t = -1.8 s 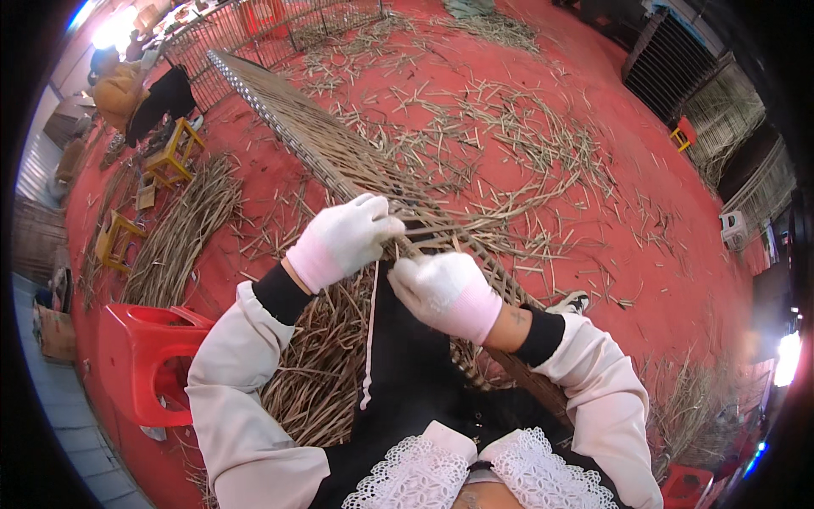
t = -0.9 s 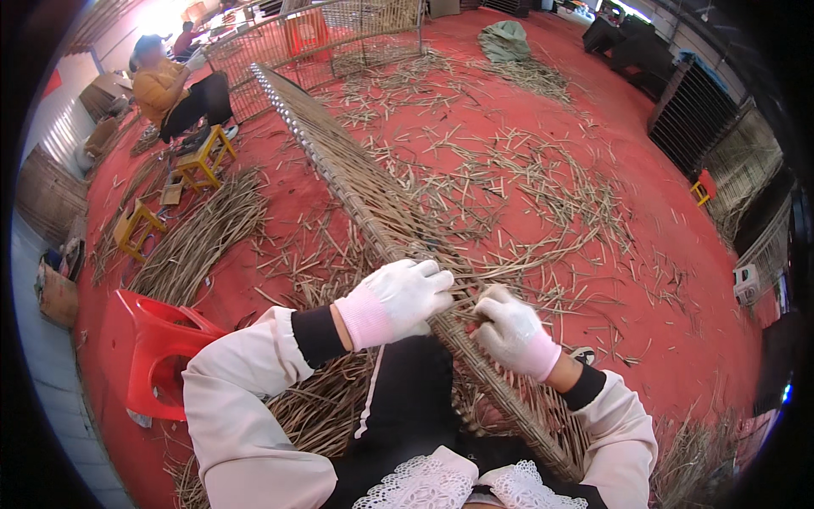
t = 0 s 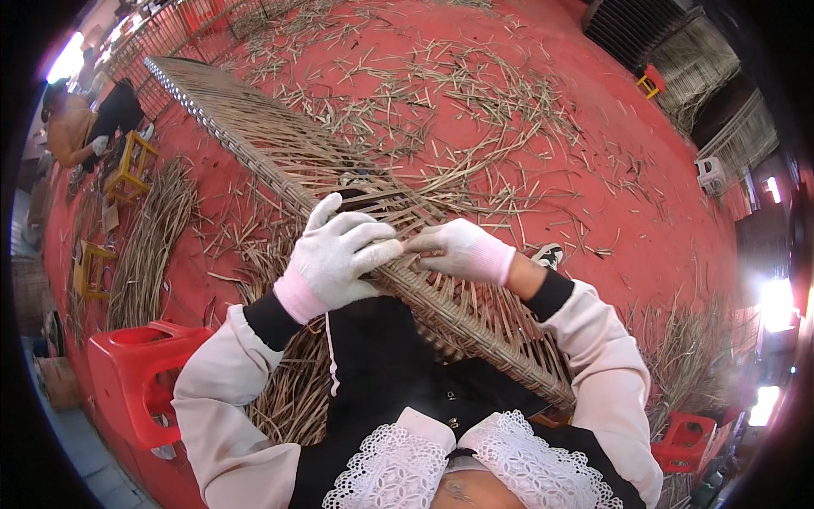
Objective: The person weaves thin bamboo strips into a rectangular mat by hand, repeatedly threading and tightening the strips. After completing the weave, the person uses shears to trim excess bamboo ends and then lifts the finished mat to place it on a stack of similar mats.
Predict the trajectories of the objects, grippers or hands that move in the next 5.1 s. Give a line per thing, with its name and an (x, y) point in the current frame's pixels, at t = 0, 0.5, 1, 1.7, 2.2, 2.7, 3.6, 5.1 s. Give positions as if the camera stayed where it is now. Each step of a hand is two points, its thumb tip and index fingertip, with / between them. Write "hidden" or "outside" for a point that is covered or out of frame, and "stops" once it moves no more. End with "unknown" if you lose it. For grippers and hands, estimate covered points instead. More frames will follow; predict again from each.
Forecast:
woven bamboo strip panel: (356, 204) (360, 205) (354, 202) (373, 217) (383, 223) (406, 240) (433, 257) (481, 288)
left hand: (374, 288)/(397, 246) (372, 292)/(403, 247) (371, 292)/(392, 256) (391, 303)/(414, 251) (411, 321)/(430, 284) (424, 329)/(454, 294) (458, 349)/(490, 321) (503, 382)/(528, 353)
right hand: (420, 271)/(407, 253) (419, 261)/(411, 248) (424, 264)/(418, 248) (465, 294)/(474, 284) (477, 290)/(472, 280) (496, 318)/(493, 304) (529, 341)/(521, 329) (549, 359)/(547, 345)

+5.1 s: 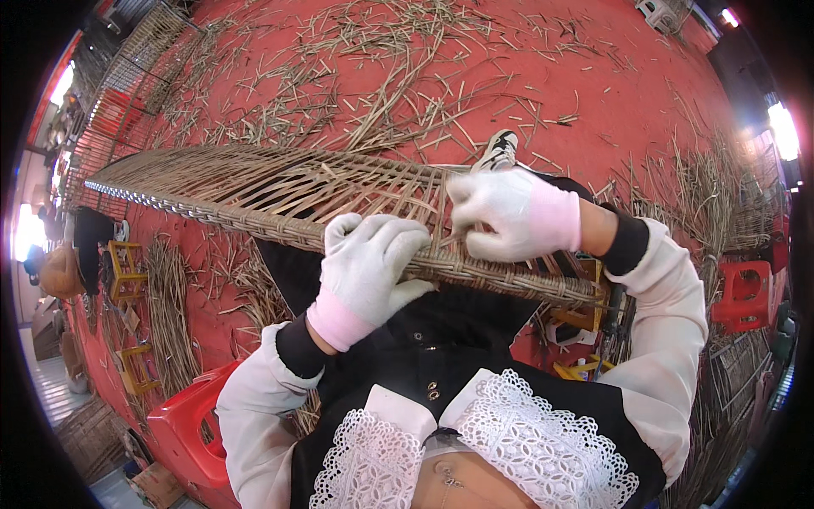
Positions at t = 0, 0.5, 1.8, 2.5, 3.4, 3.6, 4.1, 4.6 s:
woven bamboo strip panel: (337, 197) (353, 202) (375, 209) (376, 217) (376, 217) (397, 219) (399, 209) (423, 224)
left hand: (424, 285)/(425, 241) (432, 281)/(444, 253) (457, 287)/(469, 250) (453, 280)/(467, 258) (459, 297)/(467, 250) (513, 283)/(523, 251) (511, 293)/(515, 254) (507, 295)/(530, 272)
right hand: (471, 240)/(466, 226) (509, 245)/(494, 228) (566, 317)/(578, 304) (501, 373)/(531, 355) (562, 339)/(585, 330) (579, 222)/(581, 218) (526, 236)/(516, 222) (573, 333)/(568, 325)

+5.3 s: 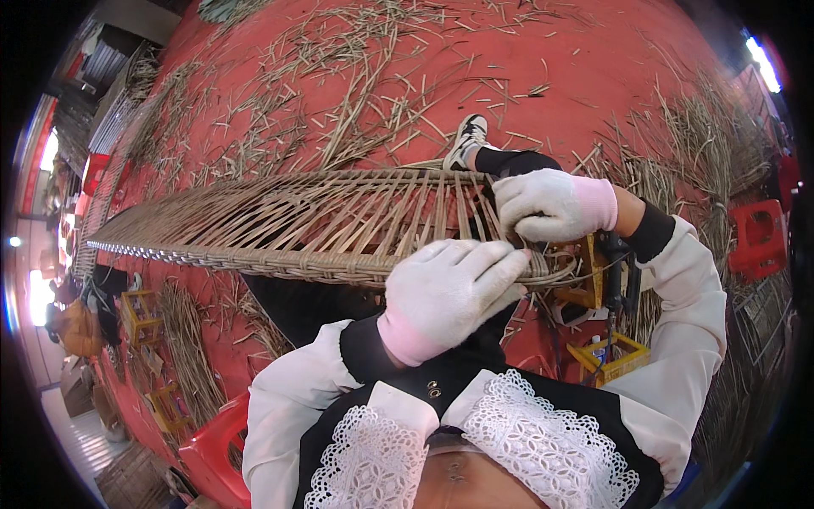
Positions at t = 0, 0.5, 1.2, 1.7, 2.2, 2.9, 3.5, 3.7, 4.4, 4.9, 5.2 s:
woven bamboo strip panel: (305, 223) (354, 224) (366, 221) (374, 223) (365, 234) (331, 236) (221, 237) (220, 210) (305, 47) outside (377, 10)
left hand: (512, 292)/(522, 254) (509, 290)/(517, 253) (505, 294)/(515, 248) (507, 295)/(514, 246) (507, 291)/(525, 257) (499, 291)/(516, 243) (199, 247)/(204, 232) (197, 238)/(201, 222) (238, 22)/(249, 21) (409, 5)/outside (379, 191)/(368, 158)
right hand: (520, 233)/(512, 234) (496, 233)/(509, 229) (486, 229)/(511, 228) (527, 240)/(532, 240) (552, 295)/(570, 290) (565, 281)/(562, 282) (490, 286)/(460, 217) (488, 261)/(452, 206) (560, 145)/(550, 90) (576, 107)/(577, 62) (539, 63)/(533, 29)

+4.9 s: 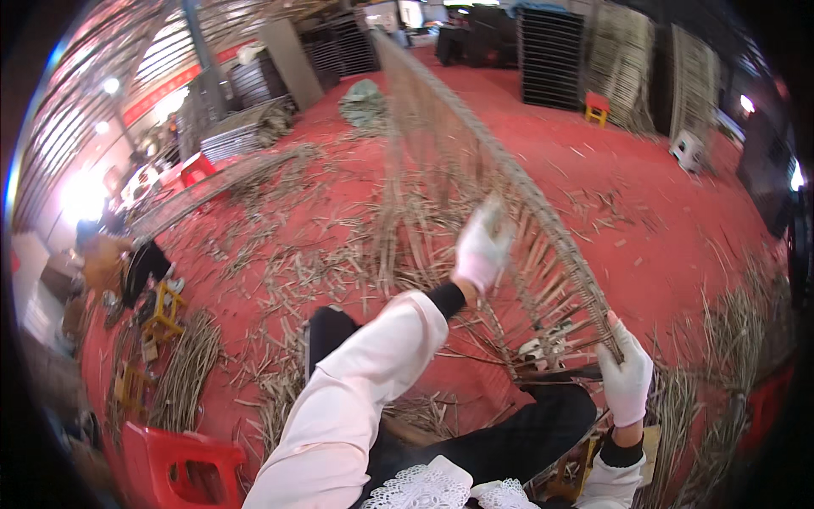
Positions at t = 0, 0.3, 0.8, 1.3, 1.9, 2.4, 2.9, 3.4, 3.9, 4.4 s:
woven bamboo strip panel: (477, 197) (489, 224) (408, 234) (386, 217) (409, 202) (417, 210) (431, 195) (412, 216) (394, 221) (391, 220)
left hand: (513, 227)/(498, 201) (438, 369)/(439, 341) (361, 332)/(353, 307) (403, 306)/(389, 284) (409, 305)/(420, 298) (401, 303)/(431, 296) (428, 300)/(447, 304) (463, 319)/(480, 312) (476, 309)/(474, 285) (479, 315)/(464, 298)
right hand: (603, 346)/(616, 311) (590, 304)/(595, 272) (426, 259)/(451, 230) (410, 284)/(415, 258) (410, 323)/(417, 316) (417, 324)/(412, 305) (457, 311)/(454, 326) (460, 338)/(472, 308) (424, 312)/(422, 328) (446, 331)/(442, 319)

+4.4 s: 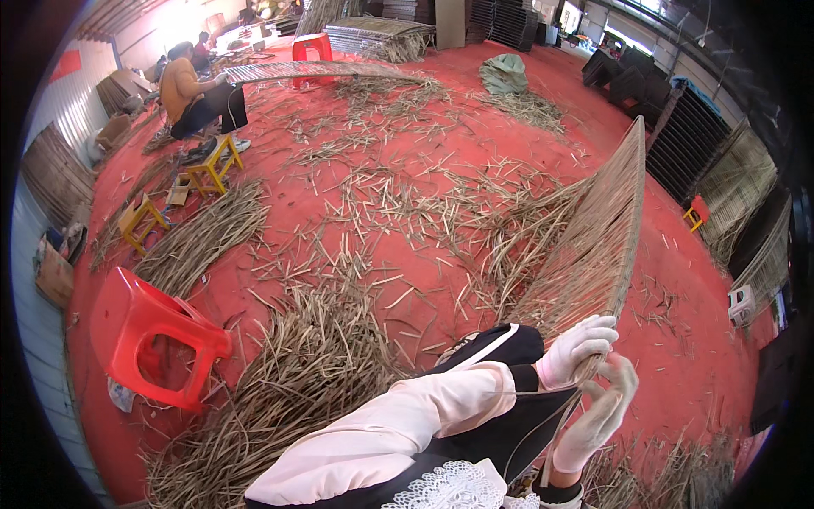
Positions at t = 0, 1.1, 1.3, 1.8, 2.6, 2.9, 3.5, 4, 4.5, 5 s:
woven bamboo strip panel: (595, 242) (596, 240) (602, 236) (597, 250) (609, 272) (597, 282) (594, 279) (596, 271) (613, 267) (619, 281)
black pneumatic staple gun: hidden hidden hidden outside outside outside (506, 416) (496, 415) (532, 472) (525, 456)
left hand: (604, 364)/(608, 346) (599, 364)/(603, 343) (598, 361)/(608, 347) (577, 340)/(574, 348) (564, 347)/(563, 353) (549, 350)/(548, 350) (547, 358)/(553, 342) (539, 355)/(544, 340) (562, 337)/(569, 345) (566, 349)/(565, 359)
right hand: (607, 376)/(605, 363) (615, 356)/(593, 370) (601, 404)/(593, 393) outside outside (573, 497)/(583, 496) (516, 431)/(552, 405) (507, 432)/(544, 405) (517, 461)/(539, 451) (529, 458)/(533, 446)

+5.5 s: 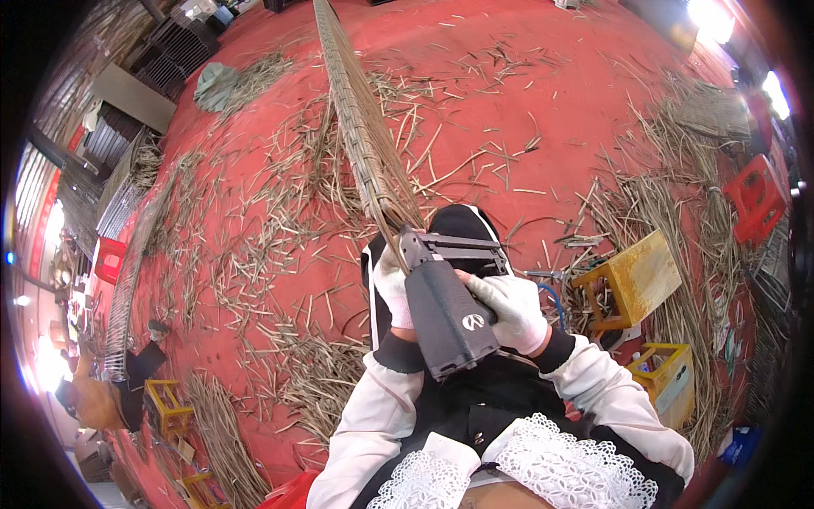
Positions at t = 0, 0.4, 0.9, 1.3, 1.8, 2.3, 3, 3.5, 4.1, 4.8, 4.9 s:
woven bamboo strip panel: (365, 127) (363, 137) (340, 124) (337, 117) (284, 104) (222, 62) (215, 60) (270, 83) (305, 75) (312, 75) (315, 72)
black pneumatic staple gun: (445, 305) (440, 310) (556, 269) (556, 293) (556, 259) (535, 250) (526, 260) (521, 262) (499, 265) (439, 288) (437, 287)
left hand: (409, 242)/(414, 232) (409, 250)/(413, 234) (402, 241)/(393, 229) (409, 234)/(419, 226) (319, 166)/(340, 169) (178, 49)/(231, 45) (136, 11)/(149, 30) (157, 80)/(230, 47) (396, 224)/(423, 226) (416, 231)/(435, 228) (421, 236)/(438, 230)
right hand: (472, 319)/(458, 270) (465, 323)/(448, 268) (551, 289)/(549, 290) (548, 316)/(545, 314) (544, 286)/(543, 286) (532, 271)/(531, 273) (521, 285)/(523, 286) (517, 295)/(517, 287) (497, 294)/(503, 269) (467, 307)/(451, 257) (464, 303)/(449, 253)

